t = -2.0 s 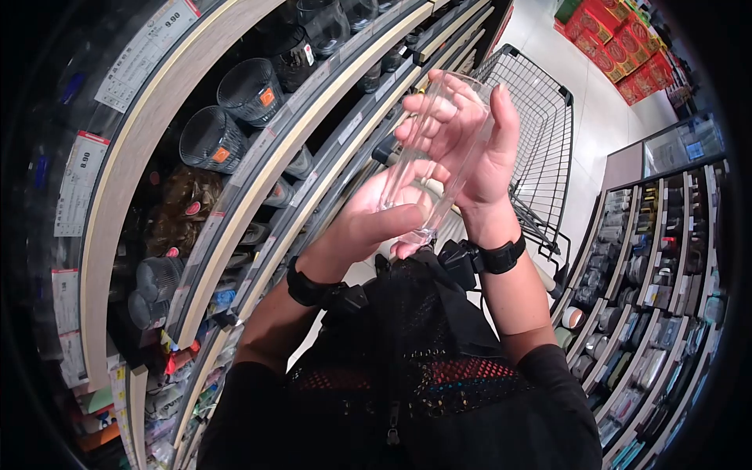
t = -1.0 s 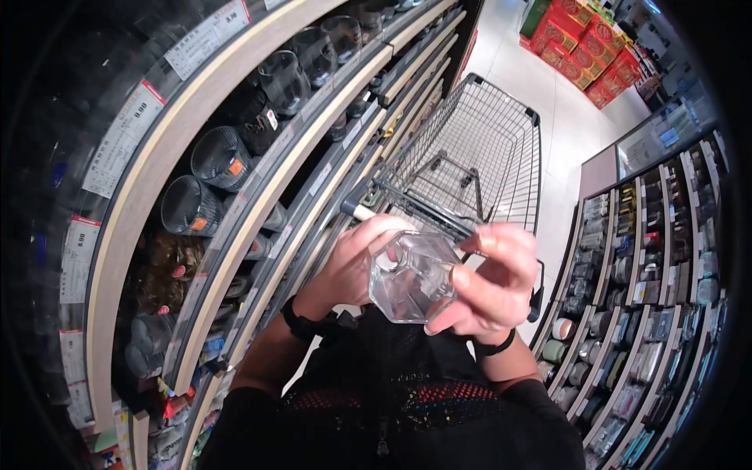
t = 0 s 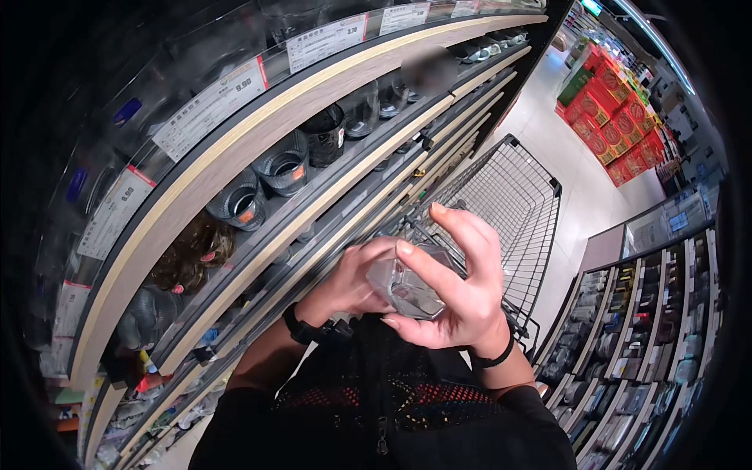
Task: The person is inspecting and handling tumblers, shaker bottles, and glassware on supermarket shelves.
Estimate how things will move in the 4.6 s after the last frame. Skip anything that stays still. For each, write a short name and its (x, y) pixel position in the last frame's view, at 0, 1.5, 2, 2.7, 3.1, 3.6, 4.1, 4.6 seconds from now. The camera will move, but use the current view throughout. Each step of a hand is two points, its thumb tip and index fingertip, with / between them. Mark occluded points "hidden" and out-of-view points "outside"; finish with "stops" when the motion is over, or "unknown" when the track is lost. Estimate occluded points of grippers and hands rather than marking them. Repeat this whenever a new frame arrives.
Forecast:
tall clear faceted glass: (411, 280) (447, 222) (455, 231) (449, 243) (463, 254) (480, 263) (464, 281) (414, 248)
left hand: (404, 302)/(408, 242) (415, 248)/(450, 235) (417, 249)/(455, 246) (444, 291)/(439, 246) (455, 273)/(454, 228) (467, 292)/(480, 251) (442, 338)/(467, 295) (417, 294)/(403, 257)
right hand: (396, 306)/(400, 247) (490, 161)/(451, 158) (501, 168)/(458, 166) (497, 190)/(454, 193) (506, 205)/(450, 211) (514, 210)/(462, 210) (530, 223)/(443, 200) (419, 231)/(416, 203)

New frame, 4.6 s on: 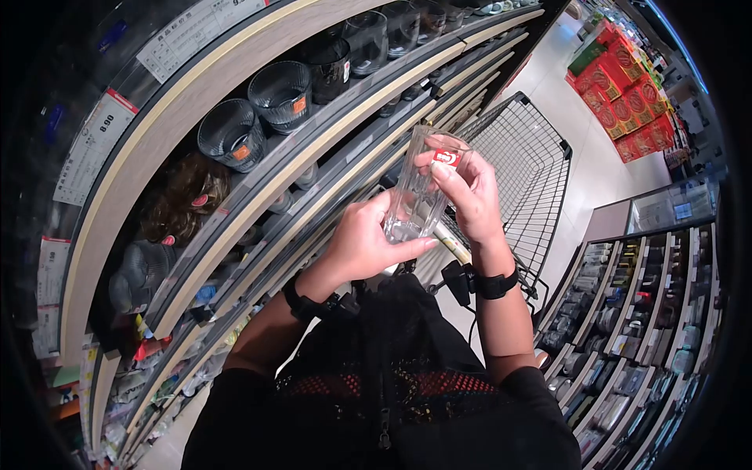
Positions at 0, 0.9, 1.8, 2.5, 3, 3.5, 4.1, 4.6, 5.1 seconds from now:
tall clear faceted glass: (424, 186) (361, 148) (332, 153) stops
wire shopping cart: (511, 182) (511, 182) (511, 182) (511, 182) (511, 182) (503, 189) (514, 173) (520, 160) (521, 150)
left hand: (427, 239)/(411, 199) (352, 168)/(341, 164) (346, 166)/(328, 163) (350, 169)/(333, 167) (417, 197)/(417, 183) (453, 229)/(423, 219) (459, 198)/(439, 203) (469, 188)/(454, 191) (473, 177)/(470, 172)
right hand: (431, 165)/(427, 138) (376, 159)/(357, 125) (334, 154)/(326, 143) (333, 143)/(329, 134) (450, 156)/(450, 126) (505, 290)/(502, 304) (517, 274)/(513, 287) (541, 186)/(543, 183) (501, 202)/(501, 196)

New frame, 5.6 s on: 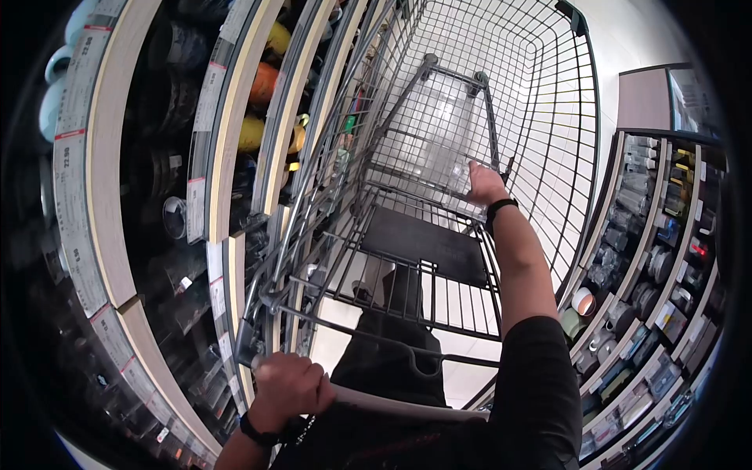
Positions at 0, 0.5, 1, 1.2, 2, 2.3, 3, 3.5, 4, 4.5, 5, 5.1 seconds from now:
tall clear faceted glass: (448, 168) (447, 131) (414, 240) (389, 244) (346, 274) (341, 276) (347, 299) (355, 291) (381, 301) (393, 296) (379, 290) (378, 292)
wire shopping cart: (447, 153) (471, 146) stops
left hand: (323, 375)/(310, 380) (325, 361)/(320, 337) outside outside outside outside outside outside outside outside outside outside
right hand: (469, 190)/(473, 167) (446, 179)/(429, 113) outside/(236, 458) outside outside outside outside outside outside outside outside outside

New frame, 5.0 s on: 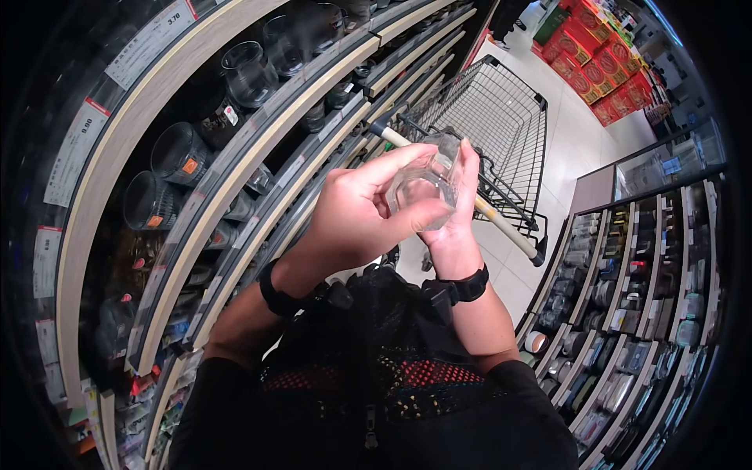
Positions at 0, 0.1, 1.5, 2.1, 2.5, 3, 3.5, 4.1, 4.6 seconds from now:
tall clear faceted glass: (425, 186) (425, 186) (395, 229) (397, 235) (384, 236) (393, 228) (388, 220) (322, 176) (301, 146)
left hand: (422, 203)/(423, 148) (429, 212)/(425, 143) (374, 254)/(375, 192) (372, 260)/(378, 201) (367, 246)/(361, 187) (354, 290)/(359, 175) (347, 243)/(367, 200) (293, 181)/(324, 186) (288, 167)/(301, 161)
right hand: (471, 138)/(417, 141) (471, 138)/(416, 142) (391, 292)/(414, 183) (375, 285)/(367, 264) (356, 295)/(398, 187) (444, 261)/(429, 163) (430, 264)/(416, 162) (323, 185)/(325, 147) (301, 163)/(306, 126)

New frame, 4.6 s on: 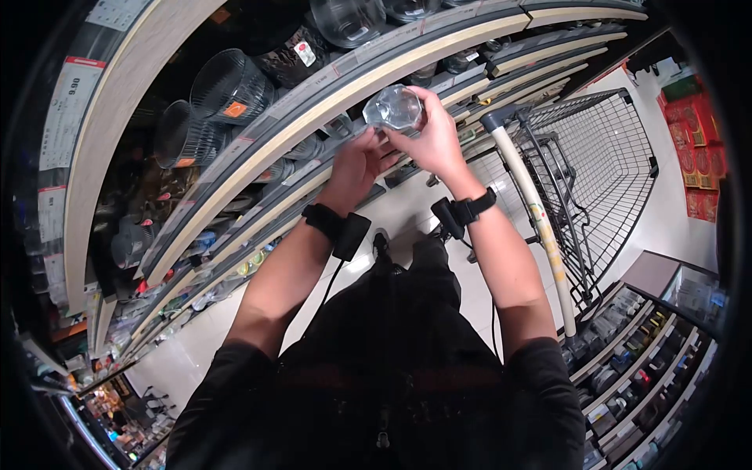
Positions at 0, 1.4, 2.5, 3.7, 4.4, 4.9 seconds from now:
tall clear faceted glass: hidden hidden hidden (545, 200) (546, 199) (589, 168)
wire shopping cart: (576, 188) (576, 188) (610, 190) (615, 154) (612, 146) (617, 155)
left hand: (370, 124)/(388, 122) (374, 133)/(377, 108) (536, 190)/(558, 155) (561, 186)/(573, 164) (566, 176)/(576, 157) (569, 174)/(584, 153)
right hand: (387, 130)/(407, 88) (357, 108)/(361, 85) (581, 294)/(576, 300) (556, 211)/(556, 206) (550, 214)/(556, 206) (585, 166)/(592, 167)

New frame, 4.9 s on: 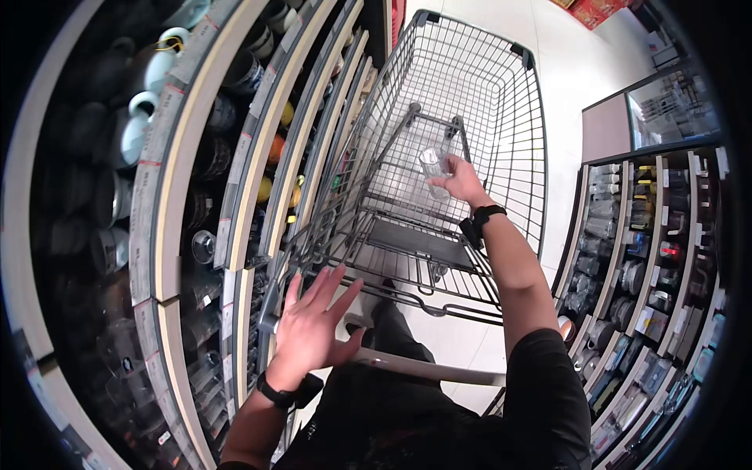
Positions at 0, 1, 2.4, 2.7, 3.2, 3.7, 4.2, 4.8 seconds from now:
tall clear faceted glass: (436, 172) (309, 404) outside outside outside outside outside outside
wire shopping cart: (435, 170) (451, 184) stops
left hand: (356, 327)/(359, 280) (335, 409)/(258, 389) outside outside outside outside outside/(294, 461) outside
right hand: (427, 179)/(441, 161) (288, 445)/(313, 421) outside outside/(211, 464) outside outside outside outside/(224, 467)

